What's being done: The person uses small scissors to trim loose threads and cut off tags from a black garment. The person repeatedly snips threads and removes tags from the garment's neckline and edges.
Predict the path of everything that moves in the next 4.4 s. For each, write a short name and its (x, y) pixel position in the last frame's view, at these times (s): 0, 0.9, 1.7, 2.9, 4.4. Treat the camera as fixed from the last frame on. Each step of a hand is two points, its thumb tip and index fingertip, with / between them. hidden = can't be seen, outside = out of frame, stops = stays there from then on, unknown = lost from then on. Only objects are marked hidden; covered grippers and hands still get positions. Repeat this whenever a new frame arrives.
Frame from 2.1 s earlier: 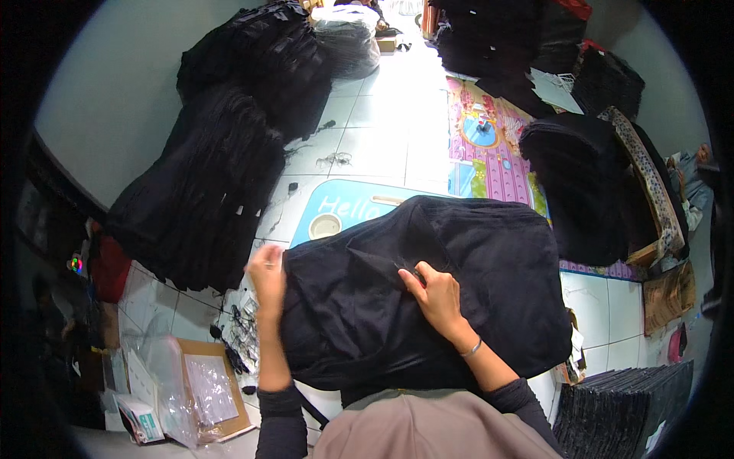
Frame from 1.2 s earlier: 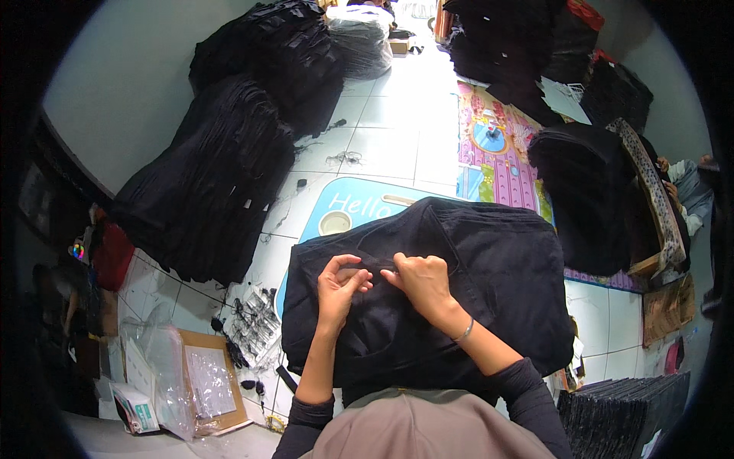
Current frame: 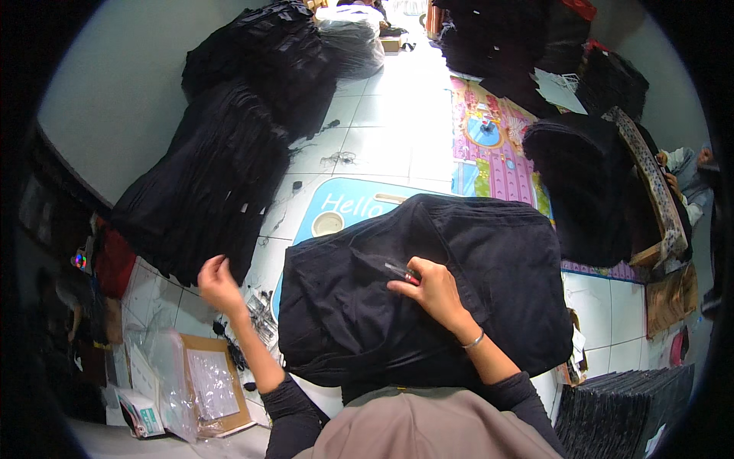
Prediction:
small red-handled thread snips: (403, 273) (462, 235) (530, 232) (446, 250) (403, 257)
black fabric piece with straps: hidden hidden (511, 280) (403, 288) (394, 291)
left hand: (225, 263)/(217, 253) (349, 259)/(335, 263) (290, 241)/(281, 247) (353, 226)/(350, 219) (386, 246)/(386, 244)
right hand: (397, 279)/(414, 278) (446, 239)/(449, 226) (523, 223)/(521, 228) (445, 261)/(444, 266) (398, 262)/(412, 262)

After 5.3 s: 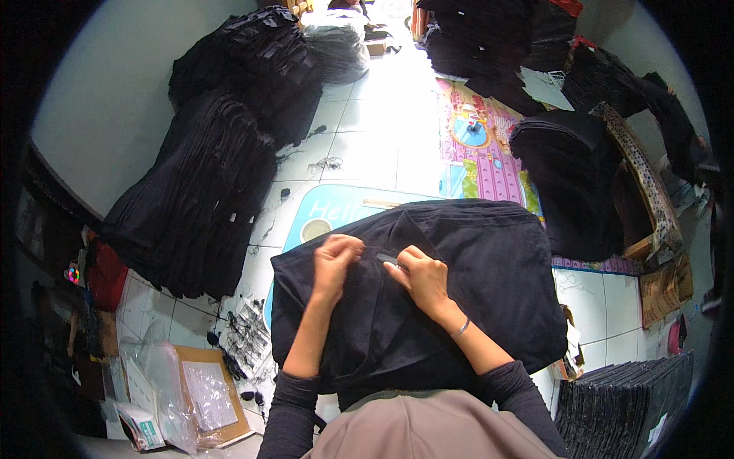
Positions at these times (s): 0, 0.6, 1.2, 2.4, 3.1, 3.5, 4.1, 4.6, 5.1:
small red-handled thread snips: (390, 260) (418, 257) (411, 280) (408, 286) (391, 285) (398, 292) (441, 257) (496, 236) (484, 245)
left hand: (356, 245)/(359, 244) (360, 261)/(362, 237) (386, 287)/(373, 268) (213, 281)/(186, 266) (370, 285)/(368, 282) (267, 259)/(247, 251) (371, 254)/(363, 248) (280, 240)/(273, 224) (429, 272)/(436, 266)
right hand: (385, 266)/(403, 266) (416, 261)/(421, 252) (402, 275)/(412, 283) (398, 294)/(418, 283) (386, 291)/(406, 288) (397, 296)/(405, 287) (430, 261)/(433, 258) (486, 227)/(482, 232) (474, 239)/(477, 242)

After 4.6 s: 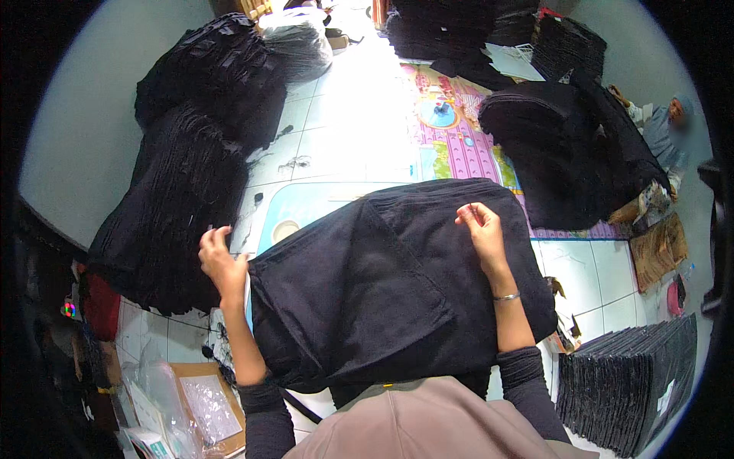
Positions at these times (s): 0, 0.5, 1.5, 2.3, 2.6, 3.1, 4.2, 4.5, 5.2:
small red-handled thread snips: (468, 215) (458, 226) (425, 250) (368, 267) (366, 266) (394, 269) (393, 291) (375, 287) (365, 287)
black fabric piece with straps: (470, 275) (470, 275) (360, 290) (354, 291) (356, 291) (359, 289) (361, 296) (358, 298) (355, 298)
left hand: (252, 246)/(242, 232) (403, 260)/(409, 253) (316, 248)/(310, 235) (348, 259)/(349, 254) (349, 262)/(350, 256) (325, 253)/(325, 251) (356, 280)/(361, 276) (350, 272)/(353, 270) (316, 263)/(319, 261)
right hand: (456, 207)/(454, 212) (446, 221)/(450, 224) (411, 249)/(426, 243) (360, 271)/(383, 274) (359, 271)/(379, 275) (393, 279)/(398, 268) (380, 293)/(396, 293) (366, 295)/(389, 297) (357, 292)/(381, 294)

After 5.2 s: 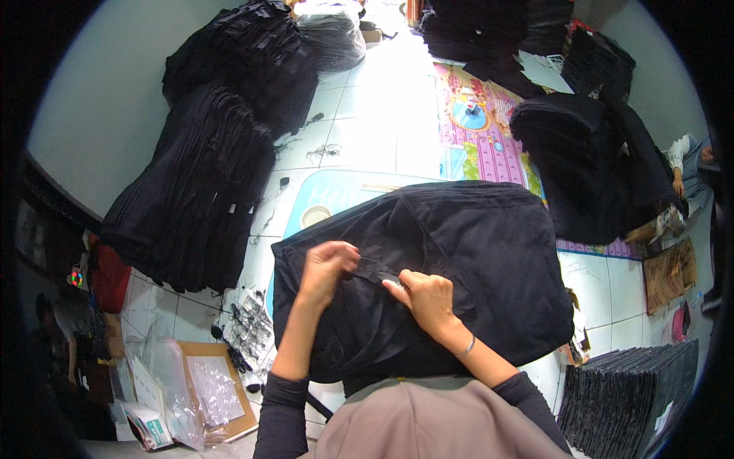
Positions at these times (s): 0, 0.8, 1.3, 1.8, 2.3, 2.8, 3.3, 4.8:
small red-handled thread snips: (393, 280) (434, 264) (479, 252) (477, 252) (467, 250) (442, 246) (423, 242) (410, 244)
black fabric piece with straps: (384, 289) (385, 291) (391, 284) (398, 281) hidden hidden hidden hidden
black fabric piece with straps: hidden hidden hidden (484, 296) (428, 280) (395, 279) stops
left hand: (345, 252)/(348, 249) (374, 280)/(372, 256) (377, 271)/(383, 261) (375, 244)/(397, 232) (435, 264)/(437, 259) (348, 240)/(343, 233) (395, 248)/(388, 241) (392, 244)/(387, 238)
right hand: (385, 284)/(409, 288) (432, 268)/(432, 258) (467, 248)/(466, 251) (466, 248)/(464, 253) (458, 252)/(461, 263) (424, 254)/(439, 244) (411, 235)/(415, 247) (403, 243)/(415, 255)

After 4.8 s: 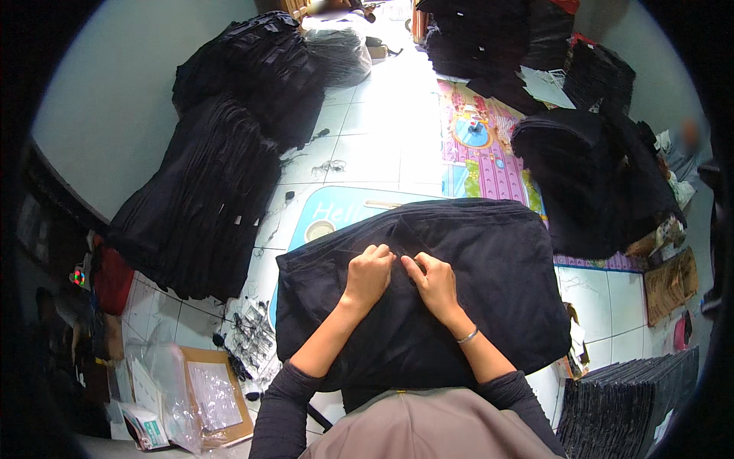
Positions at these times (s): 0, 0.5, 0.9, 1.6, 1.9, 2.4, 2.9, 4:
small red-handled thread snips: (411, 259) (401, 265) (404, 278) (413, 287) (405, 290) (396, 290) (391, 285) (482, 240)
black fabric piece with straps: (396, 296) (389, 295) (384, 296) (394, 302) (392, 303) (384, 308) (384, 308) (381, 299)
left hand: (393, 259)/(389, 254) (368, 242)/(371, 244) (360, 252)/(362, 253) (380, 289)/(384, 282) (382, 284)/(382, 278) (379, 282)/(379, 277) (374, 279)/(374, 277) (320, 252)/(305, 246)
right hand: (404, 259)/(415, 270) (395, 268)/(412, 272) (413, 283)/(413, 274) (404, 287)/(415, 284) (398, 292)/(415, 293) (393, 295)/(413, 296) (389, 293)/(409, 294) (467, 239)/(471, 237)

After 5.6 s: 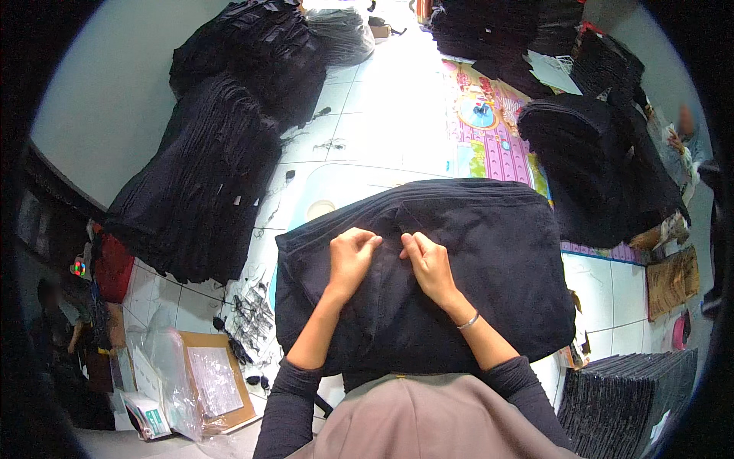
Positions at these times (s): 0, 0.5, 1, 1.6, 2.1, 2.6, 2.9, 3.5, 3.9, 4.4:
small red-handled thread snips: (407, 240) (388, 248) (405, 240) (410, 283) (409, 263) (406, 260) (406, 258) (384, 272) (378, 271) (396, 255)
black fabric piece with straps: (396, 281) (389, 283) (386, 284) (387, 286) (389, 287) (389, 287) (391, 286) (387, 287) (381, 288) (381, 286)
left hand: (381, 239)/(376, 239) (367, 236)/(371, 238) (351, 216)/(356, 220) (342, 258)/(346, 249) (383, 274)/(384, 261) (382, 275)/(374, 267) (382, 271)/(377, 265) (364, 269)/(363, 270) (360, 266)/(360, 267) (256, 245)/(260, 243)
right hand: (403, 236)/(410, 254) (384, 255)/(404, 259) (396, 243)/(410, 245) (414, 282)/(412, 274) (397, 264)/(411, 268) (402, 265)/(415, 269) (399, 265)/(415, 270) (380, 278)/(404, 277) (376, 277)/(399, 276) (391, 259)/(405, 268)

